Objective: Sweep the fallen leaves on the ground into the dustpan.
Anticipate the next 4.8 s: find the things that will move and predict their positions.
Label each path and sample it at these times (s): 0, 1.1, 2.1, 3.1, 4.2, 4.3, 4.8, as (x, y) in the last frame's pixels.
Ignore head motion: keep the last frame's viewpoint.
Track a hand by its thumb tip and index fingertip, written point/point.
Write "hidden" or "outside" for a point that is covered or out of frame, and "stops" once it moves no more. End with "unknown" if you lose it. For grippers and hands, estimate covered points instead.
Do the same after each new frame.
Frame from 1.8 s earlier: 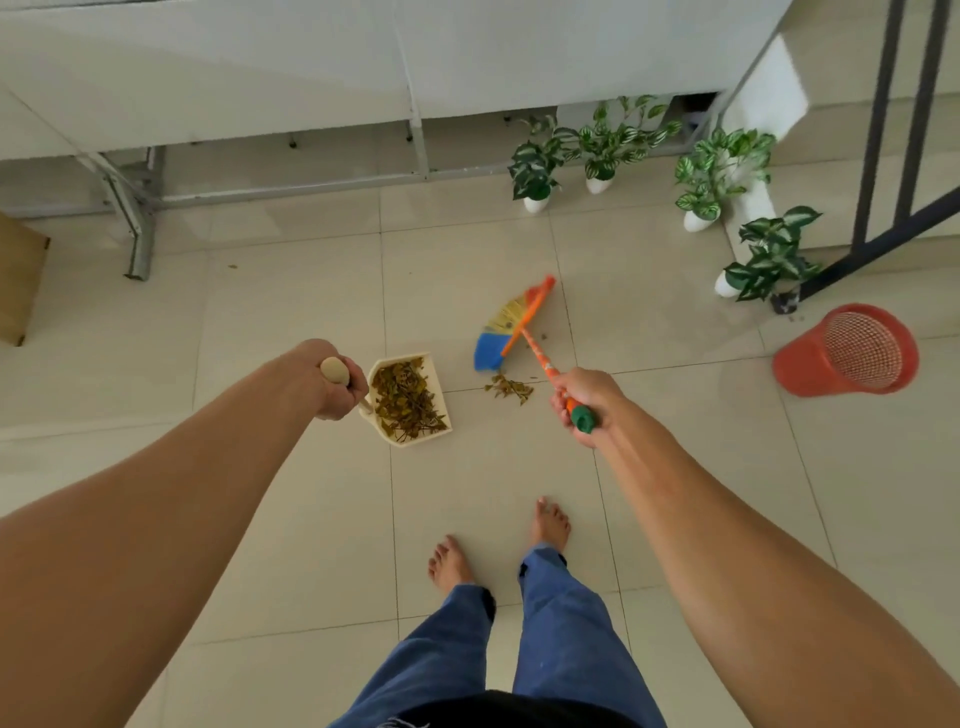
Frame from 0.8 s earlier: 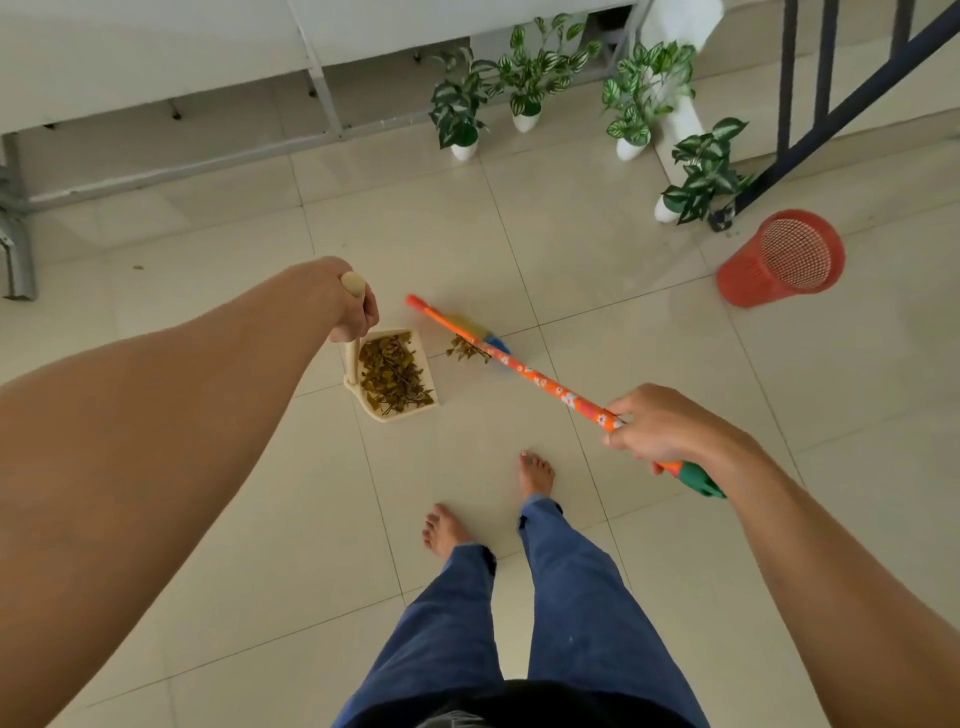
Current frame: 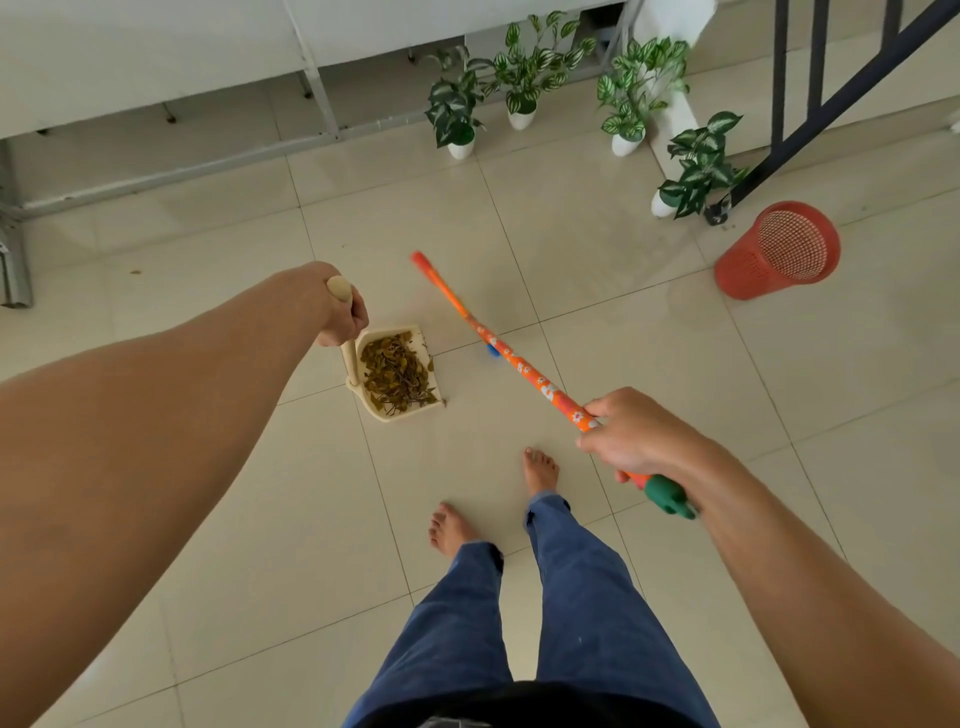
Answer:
orange broom with multicolored bristles: (518, 363) (473, 371) (526, 417) (477, 507) (629, 348) (650, 345) (794, 400)
cream long-handled dustpan: hidden hidden hidden (384, 547) (497, 386) (514, 371) (637, 345)
pile of dry leaves: (394, 374) (394, 374) hidden (390, 543) (505, 386) (523, 369) (642, 349)
right hand: (587, 439)/(588, 442) (551, 435)/(546, 437) (603, 460)/(608, 461) (582, 525)/(571, 521) (684, 417)/(680, 428) (701, 422)/(694, 435) (824, 492)/(812, 506)

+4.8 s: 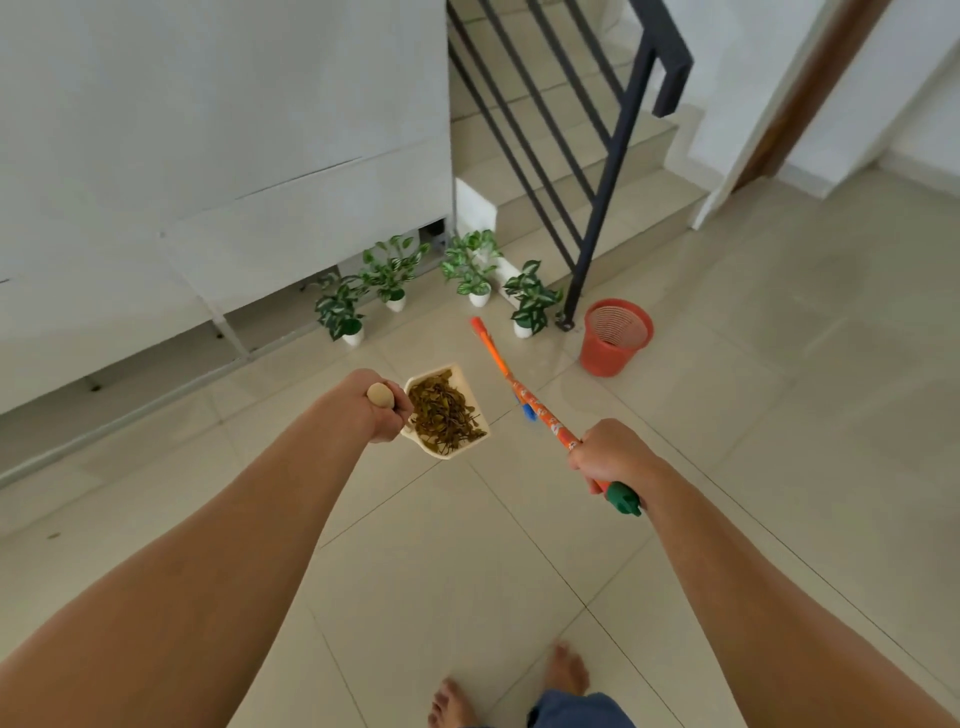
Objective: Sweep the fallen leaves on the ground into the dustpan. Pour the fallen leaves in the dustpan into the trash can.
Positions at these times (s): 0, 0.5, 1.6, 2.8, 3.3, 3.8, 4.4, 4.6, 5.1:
orange broom with multicolored bristles: (540, 410) (704, 410) (852, 266) (856, 255) (852, 257) (845, 255) (854, 254) stops
cream long-handled dustpan: (438, 411) (599, 389) (758, 243) (761, 242) (761, 245) (767, 240) (768, 238) (769, 236) (772, 230)
pile of dry leaves: (442, 413) (605, 391) (761, 245) (765, 251) (768, 273) (775, 276) (779, 280) (781, 278) (616, 342)
left hand: (395, 396)/(393, 391) (559, 359)/(559, 348) (736, 213)/(726, 207) (748, 258)/(736, 258) (749, 267)/(736, 269) (759, 264)/(741, 265) (759, 261)/(739, 264) (760, 260)/(740, 262) (766, 255)/(745, 259)
right hand: (583, 460)/(584, 474) (755, 481)/(753, 488) (889, 312)/(885, 324) (885, 287)/(877, 290) (881, 288)/(866, 289) (875, 285)/(858, 288) (878, 282)/(862, 286) stops

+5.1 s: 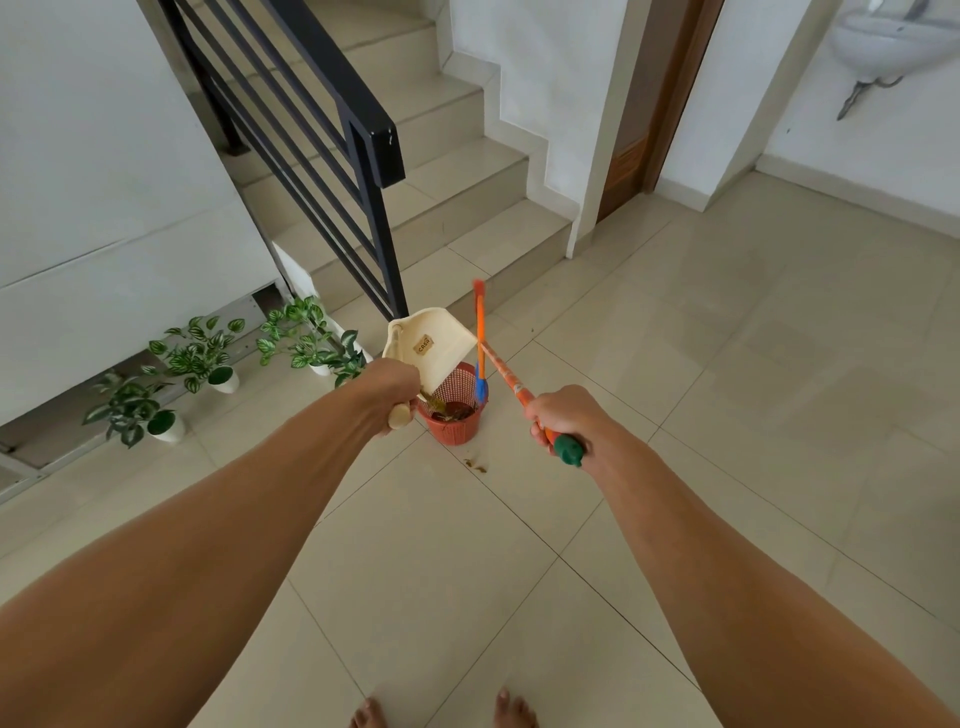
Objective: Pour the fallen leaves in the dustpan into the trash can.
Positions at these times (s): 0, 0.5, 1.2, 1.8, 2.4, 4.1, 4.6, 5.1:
orange broom with multicolored bristles: (507, 375) (511, 379) (505, 388) (443, 548) (464, 607) (459, 517) (445, 523) (406, 534)
cream long-handled dustpan: (426, 351) (428, 349) (401, 370) (234, 535) (264, 619) (359, 520) hidden hidden
left hand: (407, 392)/(407, 387) (401, 398)/(401, 398) (357, 402)/(361, 402) (178, 565)/(176, 562) (237, 607)/(226, 603) (347, 481)/(338, 474) unknown
right hand: (534, 415)/(526, 415) (537, 417)/(528, 415) (530, 431)/(522, 428) (458, 614)/(456, 587) (488, 658)/(487, 660) (514, 560)/(515, 566) (495, 555)/(499, 560) (466, 583)/(467, 589)

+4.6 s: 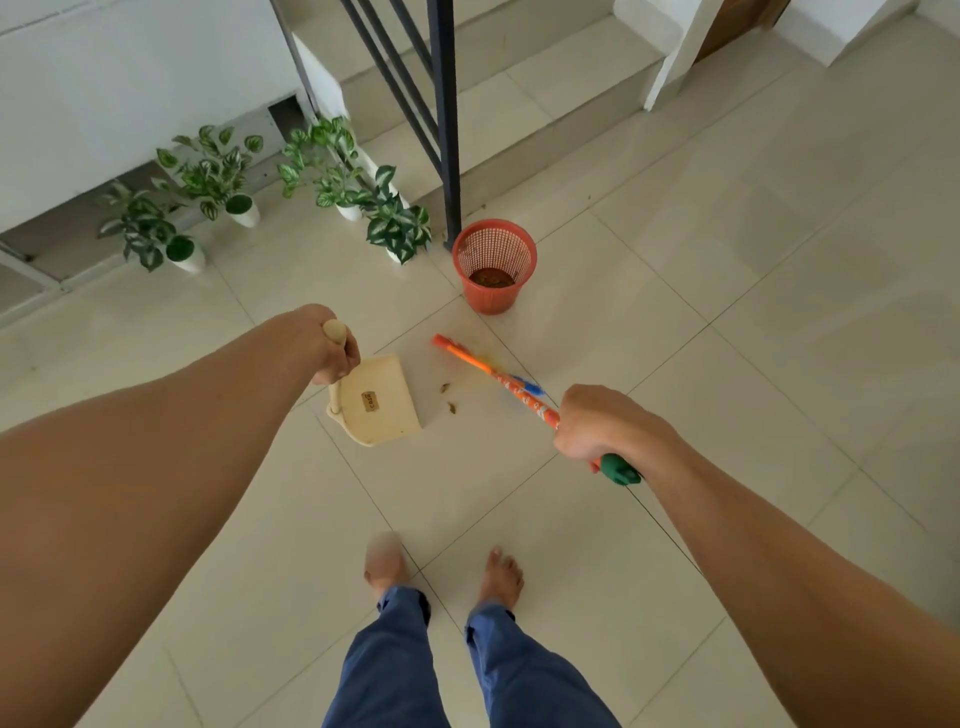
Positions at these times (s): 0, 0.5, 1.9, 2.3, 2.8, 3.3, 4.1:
orange broom with multicolored bristles: (519, 390) (473, 396) (372, 437) (448, 462) (652, 447) (619, 286) (699, 203)
cream long-handled dustpan: hidden hidden (313, 429) (335, 435) (396, 368) (479, 190) (576, 149)
right hand: (574, 430)/(576, 436) (537, 454)/(538, 460) (423, 497)/(430, 501) (546, 568)/(541, 567) (721, 534)/(729, 563) (653, 375)/(637, 361) (723, 250)/(710, 244)

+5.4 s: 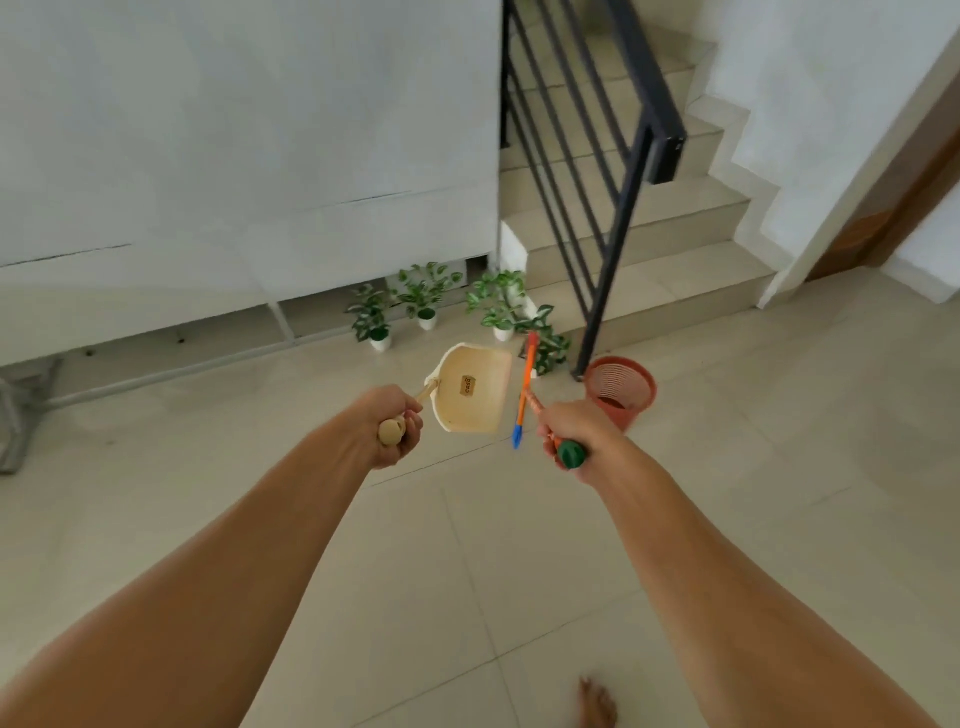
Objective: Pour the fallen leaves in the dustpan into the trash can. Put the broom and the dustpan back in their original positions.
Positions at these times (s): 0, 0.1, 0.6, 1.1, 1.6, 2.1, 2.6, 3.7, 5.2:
orange broom with multicolored bristles: (537, 410) (475, 420) (225, 418) (102, 353) (1, 322) outside outside outside outside
cream long-handled dustpan: (466, 387) (410, 408) (176, 451) (39, 395) outside outside outside outside outside
left hand: (416, 416)/(422, 417) (359, 435)/(362, 434) (131, 477)/(134, 476) (0, 419)/(6, 420) outside outside outside outside outside
right hand: (549, 438)/(538, 428) (489, 447)/(480, 437) (257, 429)/(244, 429) (134, 358)/(125, 361) (31, 323)/(27, 326) outside outside outside outside

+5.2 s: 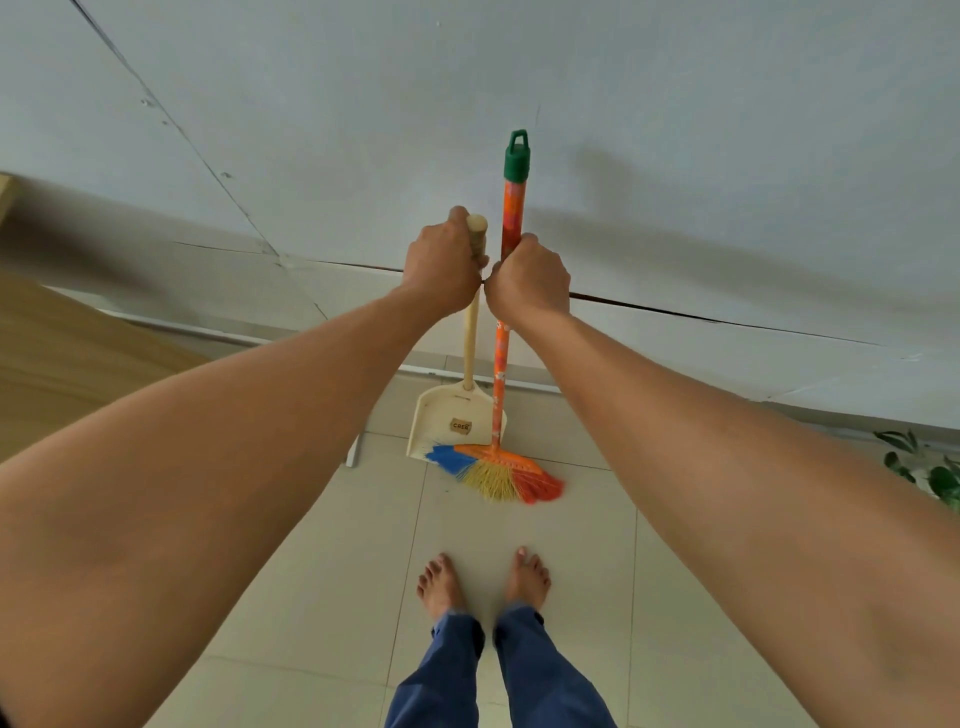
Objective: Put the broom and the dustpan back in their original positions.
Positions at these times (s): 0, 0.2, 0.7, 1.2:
left hand: (477, 246)/(463, 227) (476, 236)/(461, 215) (468, 233)/(457, 213) (459, 262)/(445, 227)
right hand: (500, 257)/(515, 249) (497, 251)/(512, 241) (489, 248)/(503, 244) (482, 266)/(504, 256)

